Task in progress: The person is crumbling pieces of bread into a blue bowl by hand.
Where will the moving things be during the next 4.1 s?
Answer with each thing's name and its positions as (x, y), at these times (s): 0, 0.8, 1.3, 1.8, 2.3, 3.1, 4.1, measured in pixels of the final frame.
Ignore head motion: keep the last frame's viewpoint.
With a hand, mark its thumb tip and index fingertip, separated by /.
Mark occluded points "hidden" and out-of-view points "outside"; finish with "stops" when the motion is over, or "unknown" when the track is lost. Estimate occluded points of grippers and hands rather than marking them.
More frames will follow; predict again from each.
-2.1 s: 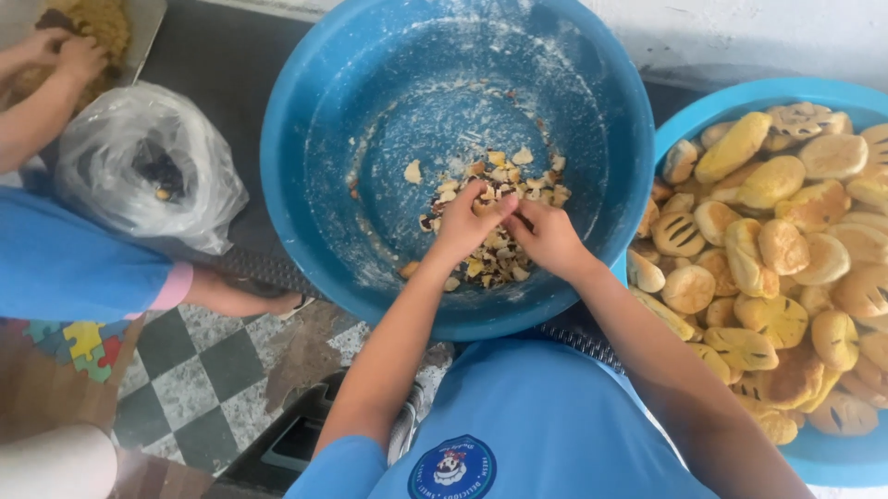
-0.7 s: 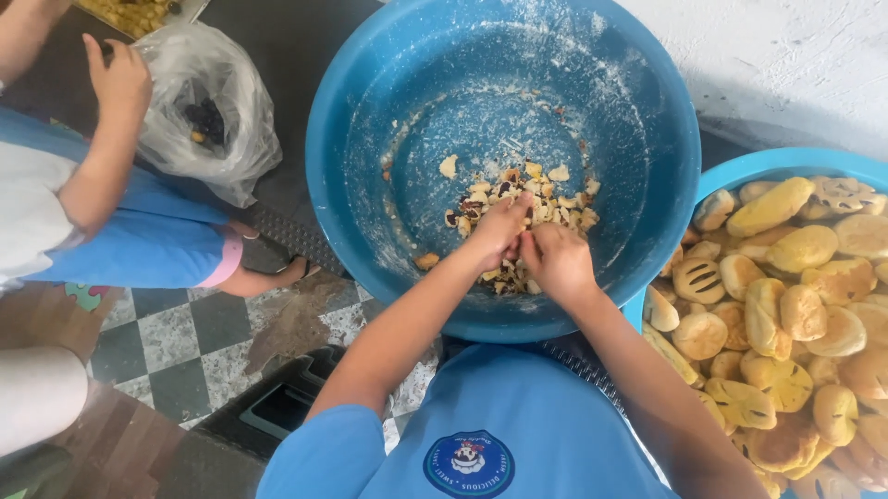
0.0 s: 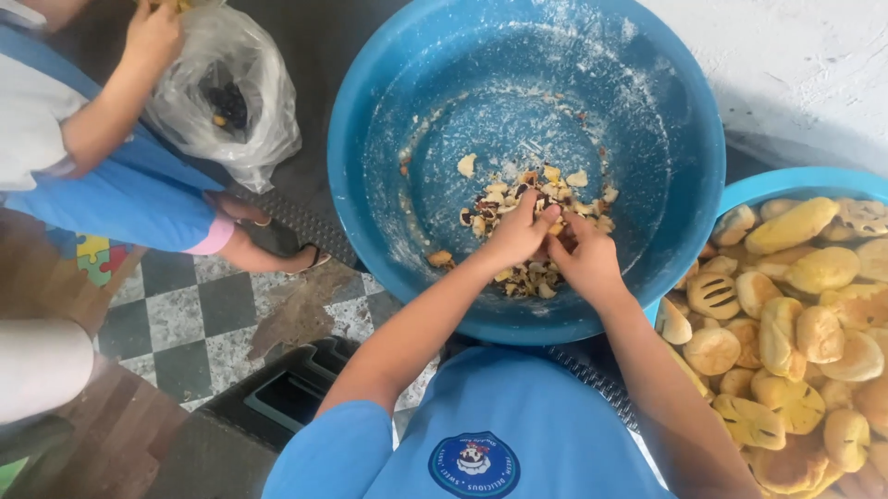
left hand: (574, 208)/(552, 198) (556, 222)/(551, 201) (571, 237)/(569, 216) (556, 209)/(552, 204) (560, 210)/(557, 222) (560, 221)/(556, 218) (549, 226)/(552, 214)
right hand: (545, 239)/(558, 216) (563, 232)/(566, 230) (581, 223)/(577, 222) (556, 229)/(562, 201) (554, 235)/(565, 255) (546, 242)/(556, 211) (619, 213)/(616, 200)

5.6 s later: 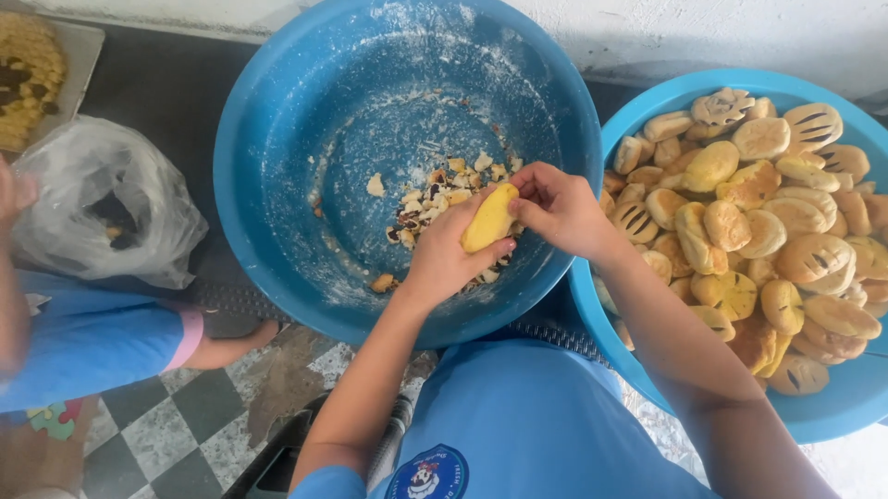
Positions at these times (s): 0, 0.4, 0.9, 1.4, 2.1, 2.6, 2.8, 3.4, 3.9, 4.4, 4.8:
long yellow bread roll: (490, 218) (487, 223) (463, 205) (466, 219) (457, 212) (454, 209) (454, 204) (455, 219) (454, 228) (465, 235) (462, 213)
left hand: (517, 245)/(492, 186) (502, 241)/(491, 196) (486, 231)/(470, 194) (477, 233)/(460, 167) (472, 229)/(436, 166) (468, 225)/(439, 166) (470, 224)/(444, 189) (463, 215)/(464, 204) (469, 224)/(470, 217) (484, 257)/(477, 227) (485, 227)/(475, 196)
right hand: (514, 203)/(511, 188) (504, 216)/(500, 198) (515, 208)/(489, 198) (472, 220)/(467, 199) (580, 83)/(572, 86) (654, 28)/(632, 12) (586, 55)/(579, 82) (476, 204)/(474, 196) (522, 176)/(516, 180) (482, 242)/(491, 230) (507, 184)/(490, 176)

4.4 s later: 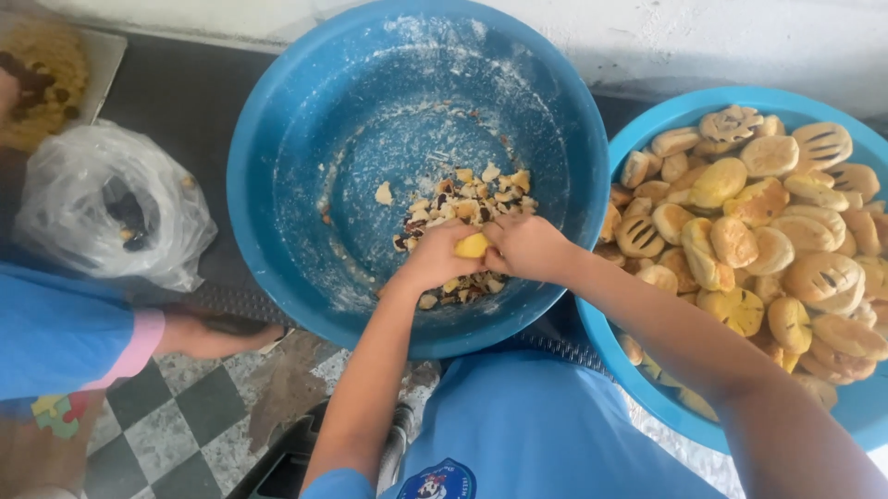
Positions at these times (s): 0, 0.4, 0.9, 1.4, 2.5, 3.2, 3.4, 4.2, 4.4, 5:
long yellow bread roll: (472, 245) (470, 223) (468, 236) (462, 237) (461, 237) (455, 236) (464, 244) (449, 231) (445, 225) (449, 233)
left hand: (491, 268)/(484, 237) (491, 238)/(483, 207) (489, 250)/(484, 221) (479, 238)/(473, 213) (461, 218)/(468, 212) (448, 200)/(456, 225) (466, 210)/(463, 237) (431, 194)/(437, 195) (463, 213)/(456, 218) (418, 194)/(439, 218)
right hand: (488, 252)/(498, 240) (515, 196)/(498, 187) (501, 228)/(500, 211) (495, 206)/(484, 198) (483, 222)/(473, 215) (482, 228)/(476, 199) (474, 244)/(475, 227) (469, 232)/(461, 216) (459, 241)/(463, 230) (488, 232)/(467, 213)

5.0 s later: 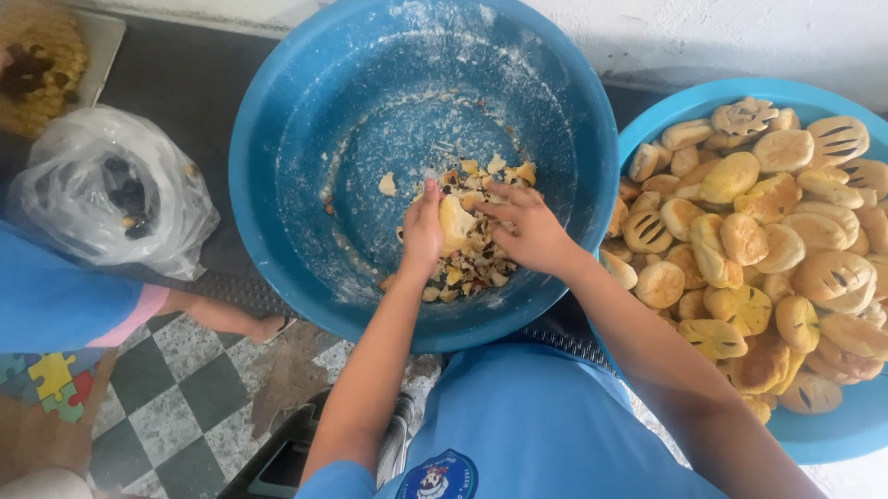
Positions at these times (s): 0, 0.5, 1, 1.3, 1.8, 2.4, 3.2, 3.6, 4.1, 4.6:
long yellow bread roll: (455, 225) (458, 234) (458, 246) (460, 250) (461, 242) (453, 229) (443, 212) (457, 207) (446, 208) (465, 201)
left hand: (425, 184)/(446, 209) (455, 184)/(467, 218) (453, 188)/(467, 227) (469, 199)/(472, 234) (442, 188)/(467, 232) (428, 191)/(452, 217) (400, 190)/(427, 200) (460, 196)/(466, 214) (420, 179)/(458, 193) (473, 202)/(468, 195)
right hand: (496, 224)/(475, 205) (488, 214)/(475, 207) (469, 240)/(478, 234) (470, 225)/(462, 222) (465, 250)/(469, 238) (494, 218)/(471, 190) (484, 214)/(462, 193) (474, 213)/(467, 200) (517, 188)/(493, 176) (482, 212)/(480, 204)

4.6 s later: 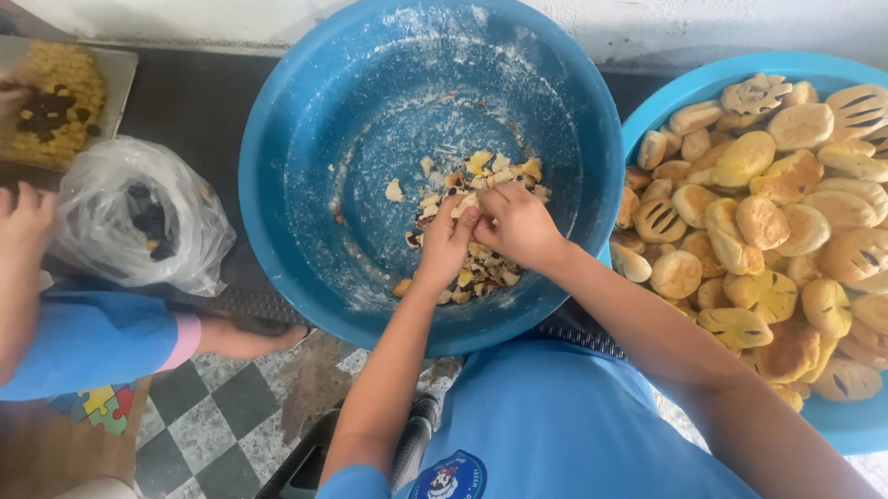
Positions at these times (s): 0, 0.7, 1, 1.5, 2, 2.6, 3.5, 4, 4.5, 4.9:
long yellow bread roll: (466, 205) (470, 211) (466, 200) (472, 209) (448, 194) (460, 232) (488, 199) (476, 208) (483, 222) hidden
flower-shaped pastry with dark filling: (755, 94) (755, 94) (755, 94) (755, 94) (755, 94) (755, 94) (755, 94) (755, 94) (755, 94) (786, 81)
left hand: (473, 206)/(469, 199) (483, 209)/(477, 206) (455, 198)/(464, 194) (461, 196)/(470, 202) (428, 189)/(441, 184) (450, 202)/(460, 244) (484, 210)/(482, 199) (471, 217)/(470, 198) (483, 217)/(486, 215) (473, 253)/(470, 232)
right hand: (484, 215)/(482, 206) (489, 215)/(487, 213) (508, 194)/(490, 190) (484, 211)/(476, 200) (501, 204)/(476, 199) (469, 236)/(472, 241) (496, 199)/(487, 195) (483, 218)/(476, 193) (510, 207)/(494, 204) (727, 119)/(752, 70)

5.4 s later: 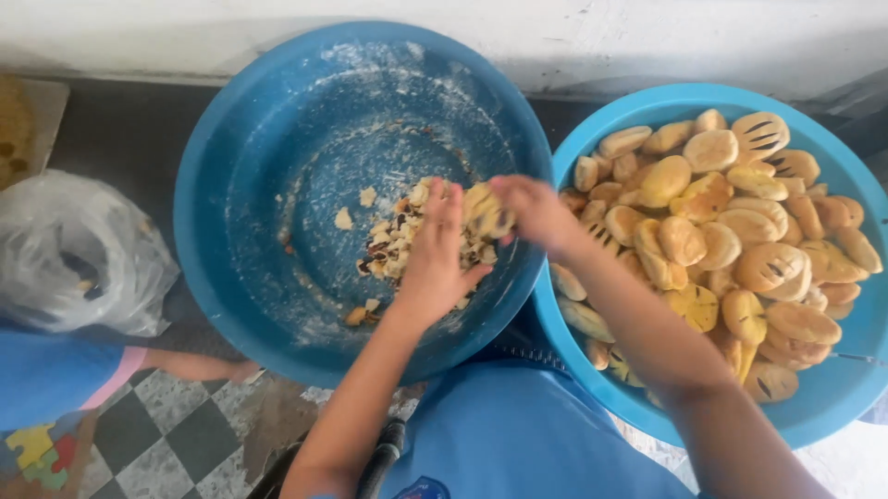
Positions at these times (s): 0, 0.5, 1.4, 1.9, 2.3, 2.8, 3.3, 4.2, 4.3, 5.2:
flower-shaped pastry with dark filling: (486, 211) (430, 265) (398, 251) (363, 244) (376, 245) (398, 245) (396, 246) (398, 250) (395, 249) (385, 270)
left hand: (489, 263)/(457, 179) (452, 291)/(453, 289) (424, 230)/(417, 232) (370, 218)/(363, 227) (385, 217)/(402, 242) (427, 241)/(410, 214) (403, 235)/(400, 224) (387, 230)/(395, 243) (385, 226)/(391, 243) (389, 276)/(389, 252)
right hand: (503, 197)/(486, 183) (416, 229)/(418, 230) (426, 218)/(430, 242) (425, 235)/(401, 210) (420, 227)/(415, 217) (419, 212)/(413, 204) (407, 233)/(399, 202) (402, 265)/(402, 236) (406, 266)/(408, 245) (624, 189)/(641, 147)

